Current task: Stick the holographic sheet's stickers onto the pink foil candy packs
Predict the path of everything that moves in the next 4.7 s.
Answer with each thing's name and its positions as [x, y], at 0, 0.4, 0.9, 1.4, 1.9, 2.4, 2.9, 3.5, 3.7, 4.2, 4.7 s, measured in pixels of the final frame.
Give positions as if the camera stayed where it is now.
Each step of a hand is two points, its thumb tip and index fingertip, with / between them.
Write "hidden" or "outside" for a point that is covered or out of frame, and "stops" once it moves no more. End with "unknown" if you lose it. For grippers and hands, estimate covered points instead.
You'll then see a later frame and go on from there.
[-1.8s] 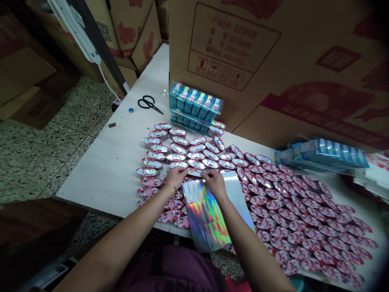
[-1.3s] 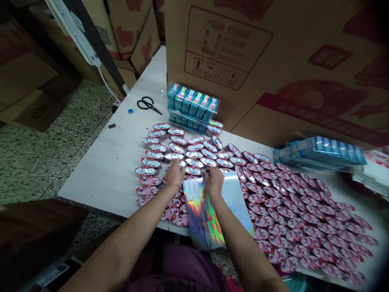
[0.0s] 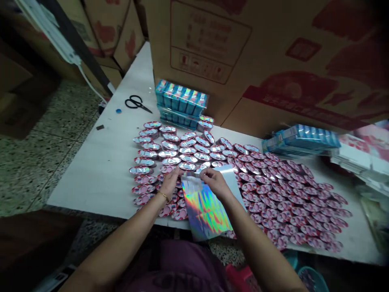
holographic sticker sheet: [211, 204] [211, 204] [211, 204] [214, 204] [226, 205] [228, 205] [228, 205] [228, 205] [226, 206] [228, 206] [232, 202]
holographic sticker: [191, 173] [169, 174] [169, 170] stops
holographic sticker: hidden hidden hidden hidden [223, 184] [187, 179] [168, 179] stops
left hand: [181, 169]/[186, 174] [162, 172]/[162, 174] [161, 168]/[158, 164] [193, 177]/[191, 176] [203, 176]/[201, 175] [184, 180]/[182, 183] [160, 176]/[160, 178] [169, 176]/[167, 171] [201, 183]/[197, 175] [210, 176]/[207, 175] [198, 175]/[202, 178]
right hand: [201, 175]/[202, 178] [177, 172]/[177, 175] [180, 167]/[180, 168] [204, 173]/[201, 169] [220, 182]/[218, 184] [198, 177]/[197, 179] [176, 179]/[175, 181] [189, 182]/[184, 177] [219, 175]/[214, 169] [225, 181]/[221, 179] [222, 180]/[221, 183]

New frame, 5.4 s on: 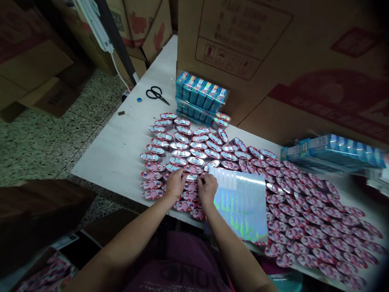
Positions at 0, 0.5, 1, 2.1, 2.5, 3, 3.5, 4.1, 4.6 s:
holographic sticker sheet: [237, 204] [235, 204] [237, 206] [241, 206] [241, 206] [239, 208] [248, 213] [239, 205] [239, 205]
holographic sticker: hidden hidden hidden hidden hidden hidden [260, 195] [185, 186] [174, 181]
left hand: [186, 175]/[187, 172] [207, 177]/[207, 170] [230, 177]/[228, 171] [188, 167]/[187, 170] [186, 163]/[185, 160] [234, 179]/[235, 171] [237, 177]/[237, 170] [175, 182]/[179, 185] [165, 179]/[165, 180]
right hand: [200, 177]/[199, 179] [244, 183]/[241, 178] [243, 179]/[238, 174] [203, 171]/[201, 173] [213, 171]/[212, 169] [254, 180]/[250, 173] [269, 191]/[267, 192] [195, 184]/[193, 188] [180, 184]/[178, 186]

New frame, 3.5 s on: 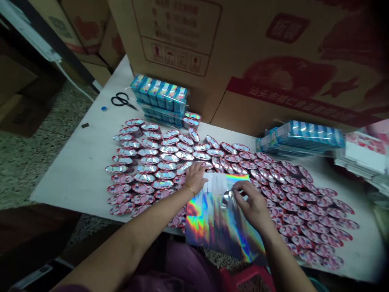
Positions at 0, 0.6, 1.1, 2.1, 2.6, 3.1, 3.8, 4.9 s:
holographic sticker sheet: [221, 214] [215, 207] [215, 207] [215, 207] [212, 208] [216, 207] [220, 210] [220, 210]
holographic sticker: [228, 195] [154, 196] [142, 193] [144, 189] stops
holographic sticker: hidden hidden hidden hidden hidden hidden [219, 189] [165, 195]
left hand: [208, 179]/[208, 170] [135, 196]/[143, 198] [126, 195]/[130, 194] [131, 186]/[133, 181] [192, 186]/[191, 177] [218, 188]/[216, 173] [209, 187]/[213, 186] [157, 195]/[155, 192]
right hand: [232, 190]/[231, 191] [159, 195]/[159, 198] [144, 196]/[145, 198] [147, 199]/[145, 190] [238, 183]/[238, 176] [228, 180]/[225, 176] [232, 193]/[232, 195] [173, 199]/[169, 194]

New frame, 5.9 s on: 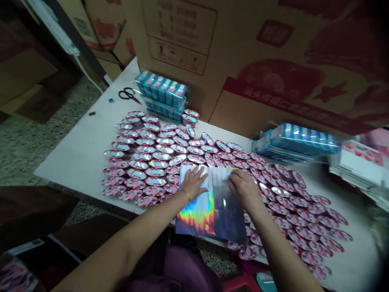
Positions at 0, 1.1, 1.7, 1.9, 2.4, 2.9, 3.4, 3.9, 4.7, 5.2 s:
holographic sticker sheet: [211, 203] [200, 202] [200, 202] [200, 202] [200, 202] [204, 203] [204, 203] [206, 203] [201, 202] [201, 202]
holographic sticker: hidden hidden hidden hidden hidden hidden hidden [227, 176] [195, 160] [197, 158]
left hand: [208, 190]/[209, 175] [125, 187]/[133, 187] [126, 183]/[128, 185] [126, 182]/[127, 183] [137, 180]/[137, 176] [206, 182]/[208, 168] unknown
right hand: [227, 179]/[226, 180] [140, 186]/[144, 188] [140, 185]/[141, 188] [141, 186]/[144, 185] [167, 187]/[163, 181] [221, 171]/[219, 166] [224, 175]/[220, 167] [227, 177]/[225, 177] [202, 160]/[202, 163] [204, 158]/[204, 159]

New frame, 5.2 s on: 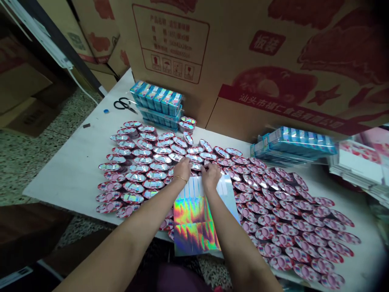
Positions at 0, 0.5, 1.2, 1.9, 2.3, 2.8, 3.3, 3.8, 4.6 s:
holographic sticker sheet: [204, 213] [205, 216] [204, 217] [204, 214] [204, 214] [204, 214] [198, 214] [214, 215] [221, 222]
holographic sticker: hidden hidden hidden [237, 174] [228, 162] [226, 161] hidden hidden hidden
left hand: [190, 164]/[191, 162] [213, 183]/[211, 176] [214, 182]/[212, 177] [228, 171]/[227, 174] [221, 162]/[221, 166] [220, 160]/[217, 158] [186, 199]/[177, 187] [183, 205]/[173, 188] [183, 215]/[180, 195]
right hand: [203, 166]/[203, 167] [230, 176]/[226, 172] [231, 188]/[226, 183] [247, 173]/[246, 175] [239, 163]/[237, 165] [237, 162]/[236, 160] [233, 203]/[233, 205] [251, 203]/[251, 198] [265, 207]/[262, 186]

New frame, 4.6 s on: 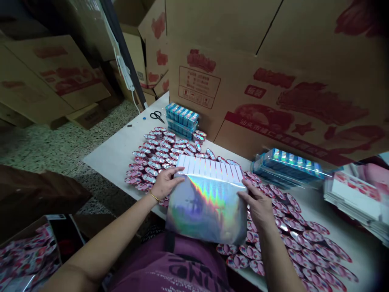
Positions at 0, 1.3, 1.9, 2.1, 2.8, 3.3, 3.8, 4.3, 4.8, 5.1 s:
holographic sticker sheet: [208, 199] [194, 196] [196, 192] [190, 192] [182, 188] [182, 188] [182, 188] [187, 189] stops
holographic sticker: hidden hidden hidden [167, 184] [135, 166] [138, 160] hidden hidden hidden hidden
left hand: [184, 178]/[184, 169] [162, 179]/[163, 188] [170, 183]/[170, 188] [167, 183]/[167, 189] [129, 163]/[132, 166] [133, 157]/[134, 159] [141, 160]/[143, 156] [165, 176]/[166, 178] [171, 178]/[168, 182] [171, 177]/[169, 181]
right hand: [240, 191]/[242, 181] [211, 176]/[209, 175] [174, 187]/[169, 184] [171, 185]/[170, 187] [136, 165]/[139, 169] [142, 161]/[142, 164] [157, 163]/[157, 163] [171, 179]/[169, 175] [173, 183]/[171, 177] [173, 181]/[172, 178]

